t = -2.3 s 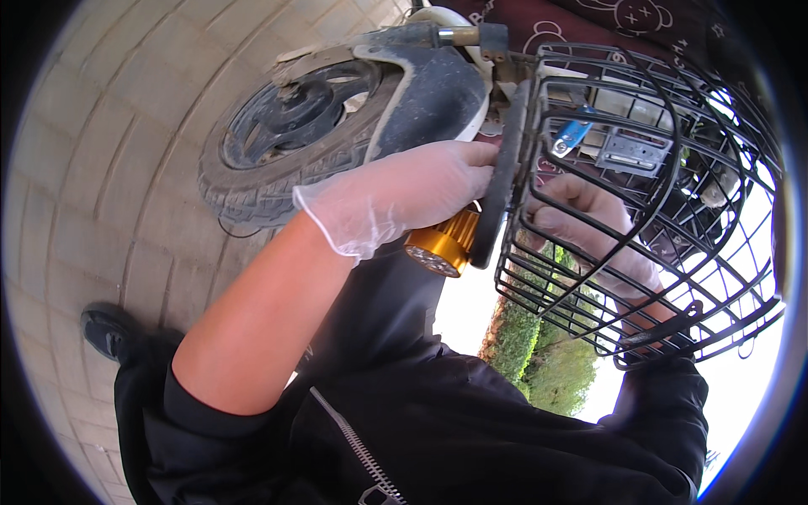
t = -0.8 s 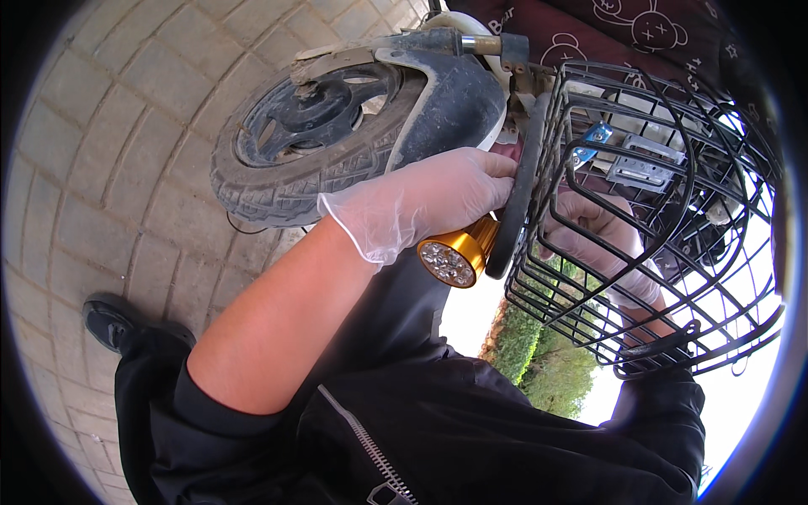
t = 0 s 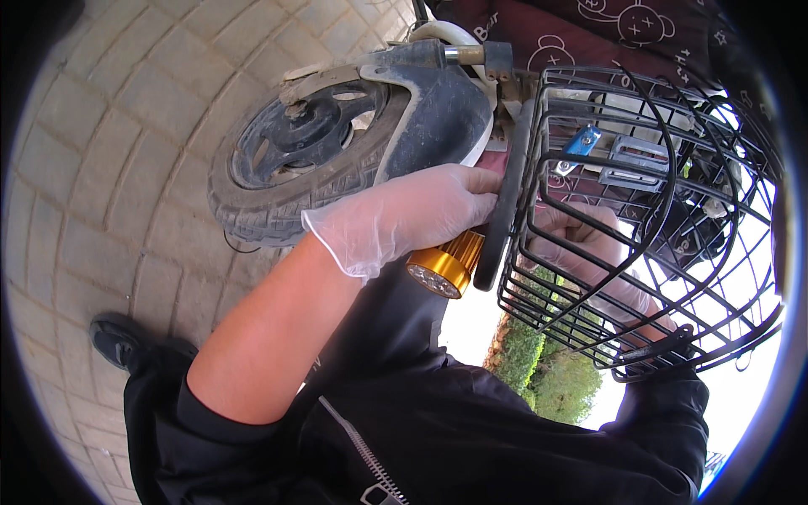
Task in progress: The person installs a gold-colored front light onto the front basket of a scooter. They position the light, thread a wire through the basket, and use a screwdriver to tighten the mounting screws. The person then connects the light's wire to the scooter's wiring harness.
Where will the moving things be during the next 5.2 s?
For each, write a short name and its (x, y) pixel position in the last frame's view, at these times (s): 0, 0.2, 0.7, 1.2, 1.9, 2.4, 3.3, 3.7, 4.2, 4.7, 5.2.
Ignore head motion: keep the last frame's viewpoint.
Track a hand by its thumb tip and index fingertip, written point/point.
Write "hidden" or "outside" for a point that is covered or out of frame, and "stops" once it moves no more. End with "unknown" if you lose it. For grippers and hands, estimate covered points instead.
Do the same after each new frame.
gold front light: (446, 264) (444, 266) (440, 274) (435, 268) (423, 256) (406, 242) (396, 237) (375, 234) (367, 221) (395, 228) (412, 245)
green-handled screwdriver: hidden hidden hidden hidden hidden (384, 286) (384, 286) (476, 339) (611, 404) (662, 408) (727, 405)
black wire basket lid: (736, 252) (736, 252) (736, 252) (736, 252) (736, 252) (736, 252) (736, 252) (736, 252) (736, 252) (676, 299) (707, 303)
left hand: (504, 208)/(519, 213) (512, 203)/(514, 219) (495, 233)/(509, 220) (486, 215)/(506, 209) (478, 203)/(491, 201) (453, 190)/(464, 179) (433, 161)/(451, 158) (411, 146)/(428, 148) (415, 142)/(427, 151) (427, 180)/(448, 163) (458, 172)/(478, 177)
right hand: (538, 241)/(523, 230) (532, 243)/(528, 230) (524, 260)/(521, 261) (535, 256)/(528, 246) (516, 231)/(509, 247) (557, 207)/(545, 225) (422, 265)/(427, 259) (350, 257)/(354, 256) (572, 404)/(569, 382) (593, 368)/(577, 375) (694, 373)/(683, 343)

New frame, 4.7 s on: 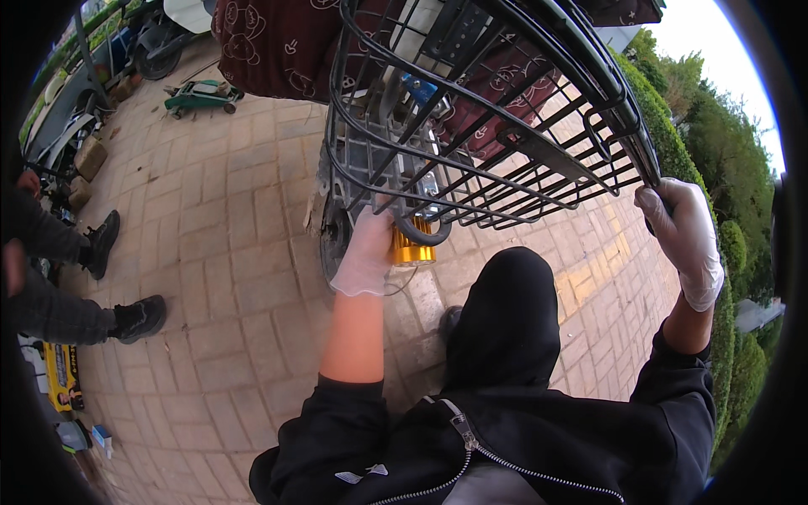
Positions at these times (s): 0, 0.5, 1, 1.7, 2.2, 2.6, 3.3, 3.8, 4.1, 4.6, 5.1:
green-handled screwdriver: (700, 177) (729, 89) (482, 90) (478, 139) (474, 130) (483, 129) (482, 138) (483, 132) (474, 132) (466, 143) (470, 114)
black wire basket lid: (581, 69) (637, 13) (627, 31) stops
right hand: (636, 191)/(644, 206) (734, 80)/(695, 65) (463, 80)/(468, 67) (504, 165)/(477, 129) (481, 155)/(456, 123) (489, 166)/(451, 123) (476, 153)/(453, 131) (478, 156)/(451, 122) (475, 147)/(450, 115) (475, 144)/(451, 108) (485, 155)/(456, 116)

